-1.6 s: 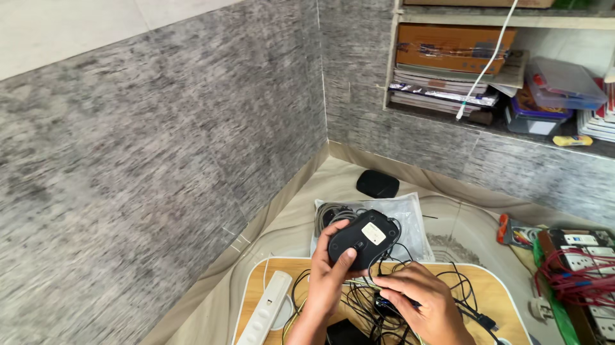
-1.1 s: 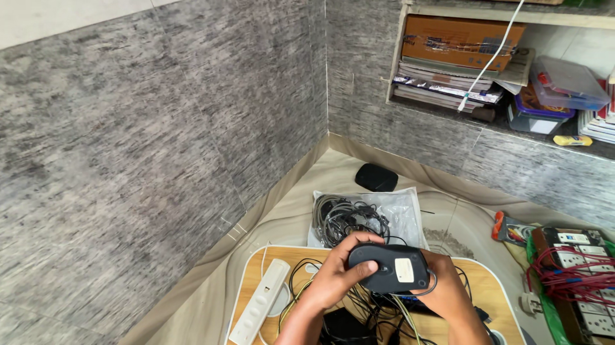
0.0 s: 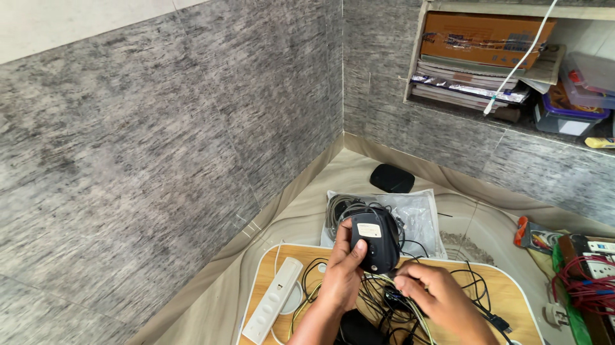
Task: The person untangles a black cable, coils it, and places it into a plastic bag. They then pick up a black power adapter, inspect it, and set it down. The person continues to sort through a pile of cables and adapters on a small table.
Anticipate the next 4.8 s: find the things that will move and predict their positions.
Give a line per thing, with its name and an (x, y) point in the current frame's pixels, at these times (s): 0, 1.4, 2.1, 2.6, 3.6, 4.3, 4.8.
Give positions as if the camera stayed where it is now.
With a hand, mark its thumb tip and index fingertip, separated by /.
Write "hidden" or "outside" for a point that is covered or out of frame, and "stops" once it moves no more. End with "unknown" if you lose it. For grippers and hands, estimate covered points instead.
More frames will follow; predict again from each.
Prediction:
black wired computer mouse: (374, 241) (399, 291) (394, 294) (407, 296) (359, 235) (382, 255) (377, 253)
left hand: (365, 240)/(364, 219) (396, 304)/(402, 263) (394, 305)/(402, 263) (397, 310)/(413, 276) (360, 244)/(332, 218) (371, 245)/(365, 225) (380, 252)/(361, 222)
right hand: (398, 283)/(401, 284) (438, 260)/(437, 271) (410, 248)/(403, 263) (429, 251)/(415, 257) (397, 278)/(388, 267) (431, 253)/(422, 249) (427, 269)/(403, 259)

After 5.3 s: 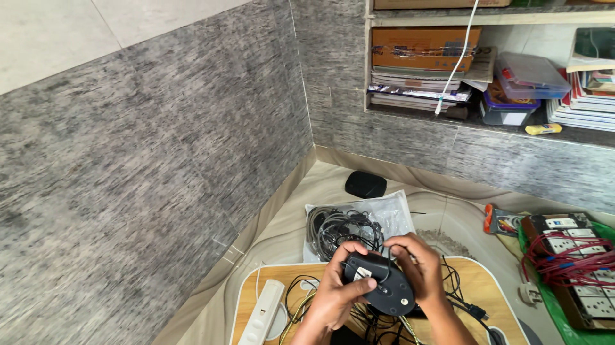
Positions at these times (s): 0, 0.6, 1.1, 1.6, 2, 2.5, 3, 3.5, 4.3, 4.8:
black wired computer mouse: (380, 283) (353, 254) (336, 243) (363, 252) (368, 274) (356, 265) (303, 233) (357, 251) (311, 252) (350, 247)
left hand: (375, 282)/(363, 254) (349, 256)/(330, 234) (337, 252)/(315, 233) (364, 264)/(351, 243) (367, 282)/(360, 251) (342, 266)/(319, 232) (299, 249)/(265, 252) (356, 269)/(353, 252) (300, 265)/(269, 248) (346, 262)/(335, 249)
right hand: (392, 247)/(386, 243) (383, 264)/(376, 250) (370, 307)/(363, 286) (366, 319)/(367, 305) (420, 278)/(413, 275) (381, 266)/(371, 253) (354, 313)/(334, 297) (420, 286)/(412, 282) (356, 295)/(351, 274) (391, 297)/(388, 289)

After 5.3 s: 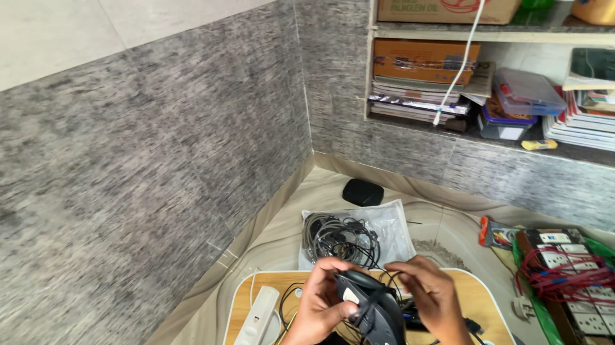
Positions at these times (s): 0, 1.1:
black wired computer mouse: (372, 307) (371, 293)
left hand: (358, 305)/(347, 265) (366, 301)/(365, 270)
right hand: (399, 277)/(390, 265) (407, 290)/(406, 281)

